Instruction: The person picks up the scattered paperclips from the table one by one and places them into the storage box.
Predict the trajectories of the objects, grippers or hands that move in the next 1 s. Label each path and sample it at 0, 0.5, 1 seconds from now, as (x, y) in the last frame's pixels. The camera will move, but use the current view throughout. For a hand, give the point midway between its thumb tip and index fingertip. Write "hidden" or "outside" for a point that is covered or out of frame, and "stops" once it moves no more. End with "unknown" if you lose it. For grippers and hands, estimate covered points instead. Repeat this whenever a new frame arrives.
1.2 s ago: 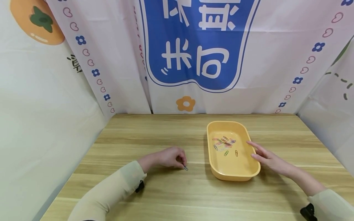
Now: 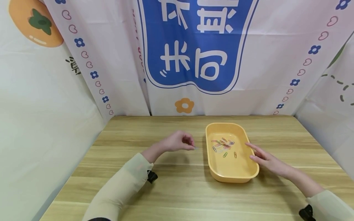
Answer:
light blue paperclip: (196, 149) (214, 132) (225, 135)
left hand: (189, 149) (206, 132) (217, 135)

